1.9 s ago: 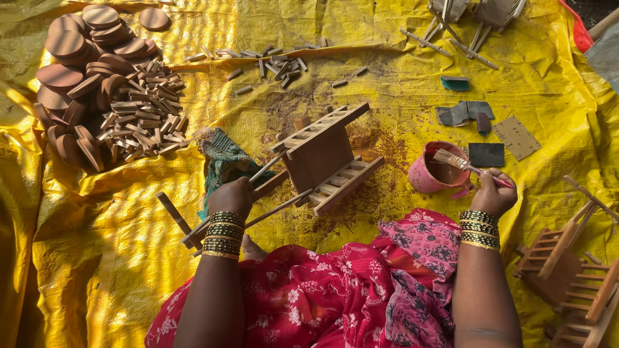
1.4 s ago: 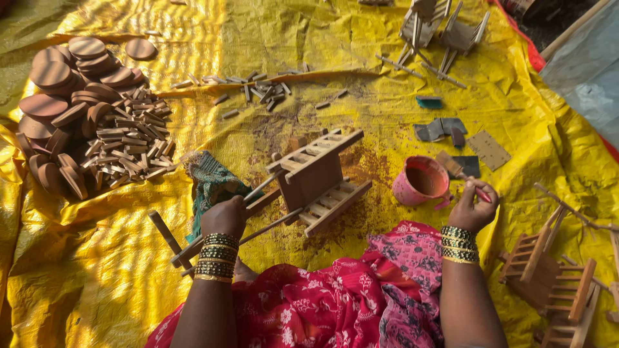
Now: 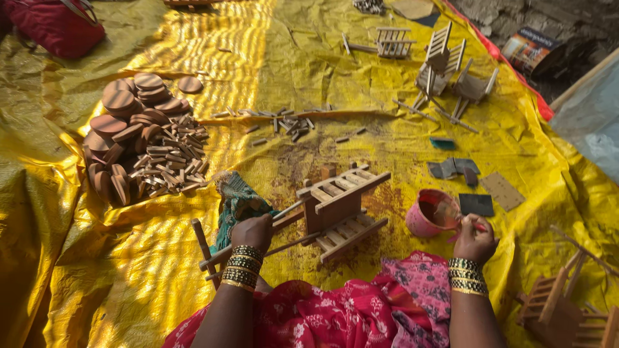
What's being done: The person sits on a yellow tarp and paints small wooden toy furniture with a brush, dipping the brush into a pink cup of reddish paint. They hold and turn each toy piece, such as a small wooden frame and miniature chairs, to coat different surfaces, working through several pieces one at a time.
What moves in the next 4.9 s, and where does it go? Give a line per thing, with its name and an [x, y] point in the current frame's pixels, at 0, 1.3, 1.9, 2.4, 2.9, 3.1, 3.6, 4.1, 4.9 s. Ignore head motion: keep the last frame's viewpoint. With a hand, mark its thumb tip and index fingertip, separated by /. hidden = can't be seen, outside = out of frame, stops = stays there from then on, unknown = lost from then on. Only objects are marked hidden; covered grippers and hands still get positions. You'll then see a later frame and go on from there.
wooden toy cart with long shafts: [327, 215] [318, 212] [308, 209] [324, 222] [333, 228] [334, 229] [336, 223] [329, 221] [324, 217]
red-handled paintbrush: [461, 219] [446, 215] [386, 208] [372, 234] [338, 255] [338, 267] [345, 265] [331, 255] [334, 257]
left hand: [271, 224]/[265, 227] [267, 232]/[258, 232] [262, 225]/[252, 231] [273, 227]/[265, 230] [284, 230]/[284, 226] [286, 231]/[283, 228] [288, 230]/[286, 225] [282, 229]/[282, 227] [280, 226]/[278, 225]
right hand: [468, 212]/[469, 215] [468, 219]/[470, 219] [406, 210]/[407, 207] [378, 240]/[376, 235] [350, 268]/[345, 262] [350, 282]/[343, 275] [356, 280]/[350, 275] [335, 266]/[329, 258] [336, 266]/[331, 258]

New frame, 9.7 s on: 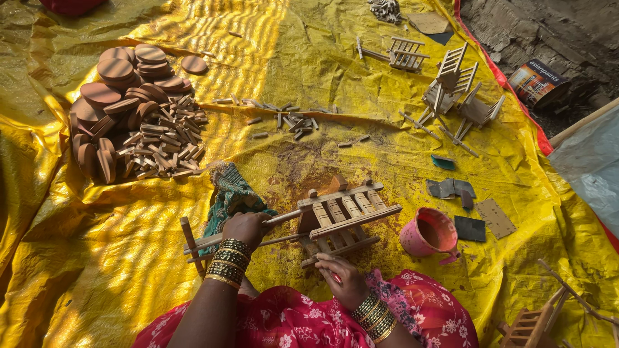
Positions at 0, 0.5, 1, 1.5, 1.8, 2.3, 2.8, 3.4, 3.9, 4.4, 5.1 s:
red-handled paintbrush: [322, 262] [334, 262] [358, 259] [351, 261] [343, 260] [341, 263] [343, 260] [357, 256] [354, 256] [349, 253] [351, 258]
right hand: [324, 272]/[319, 265] [334, 270]/[329, 264] [355, 266]/[352, 260] [356, 270]/[352, 264] [339, 267]/[335, 262] [336, 269]/[331, 265] [336, 263]/[332, 258] [352, 264]/[349, 260] [346, 261]/[343, 257] [340, 256]/[341, 251] [345, 264]/[344, 260]

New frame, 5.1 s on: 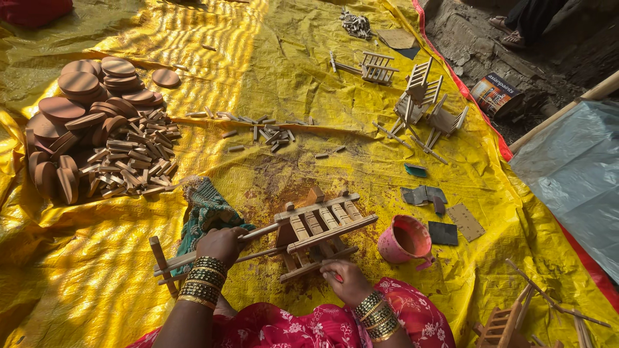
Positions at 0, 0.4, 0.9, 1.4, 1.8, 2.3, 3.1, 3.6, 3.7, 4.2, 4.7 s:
red-handled paintbrush: [331, 269] [326, 262] [333, 255] [334, 258] [332, 265] [327, 266] [335, 264] [332, 270] [334, 266] [334, 269] [335, 272]
right hand: [325, 275]/[324, 271] [318, 264]/[318, 259] [326, 259]/[325, 253] [329, 262]/[327, 256] [331, 272]/[328, 266] [324, 272]/[322, 267] [330, 267]/[326, 262] [324, 272]/[322, 266] [325, 269]/[323, 262] [328, 272]/[324, 267] [335, 280]/[331, 273]

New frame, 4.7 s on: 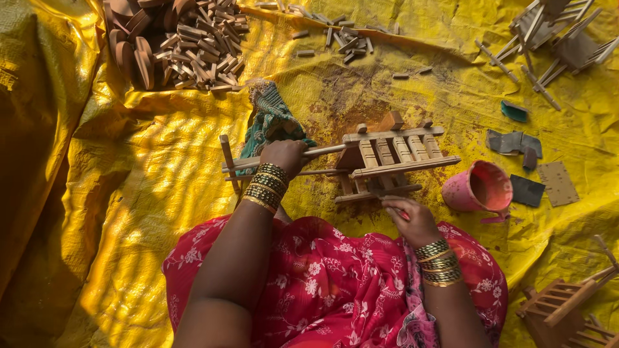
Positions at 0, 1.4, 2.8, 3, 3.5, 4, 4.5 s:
red-handled paintbrush: [390, 203] [384, 199] [396, 194] [399, 193] [401, 189] [368, 197] [361, 200]
right hand: [389, 211]/[385, 203] [376, 198]/[374, 193] [390, 199]/[387, 197] [393, 192]/[392, 187] [394, 188]/[393, 184] [358, 195]/[358, 191] [354, 196]/[354, 192]

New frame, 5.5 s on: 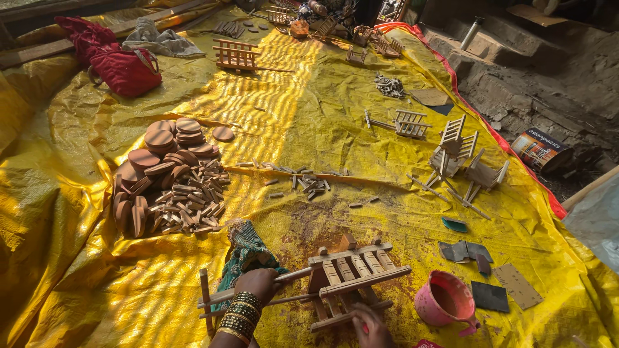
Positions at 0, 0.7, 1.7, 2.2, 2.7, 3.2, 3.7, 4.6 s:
wooden toy cart with long shafts: [326, 279] [332, 293] [333, 297] [328, 292] [328, 290] [330, 295] stops
red-handled paintbrush: [359, 318] [345, 346] [394, 338] [387, 327] [391, 326] [394, 318] [397, 319] [392, 315]
left hand: [286, 283]/[274, 285] [291, 298]/[274, 300] [295, 299]/[274, 303] [296, 290]/[274, 295] [294, 289]/[274, 294] [293, 296]/[274, 298] stops
right hand: [349, 313]/[349, 302] outside [394, 342]/[389, 337] [387, 334]/[383, 327] [388, 333]/[385, 326] [394, 322]/[391, 317] [400, 325]/[398, 320] [391, 317]/[388, 312]

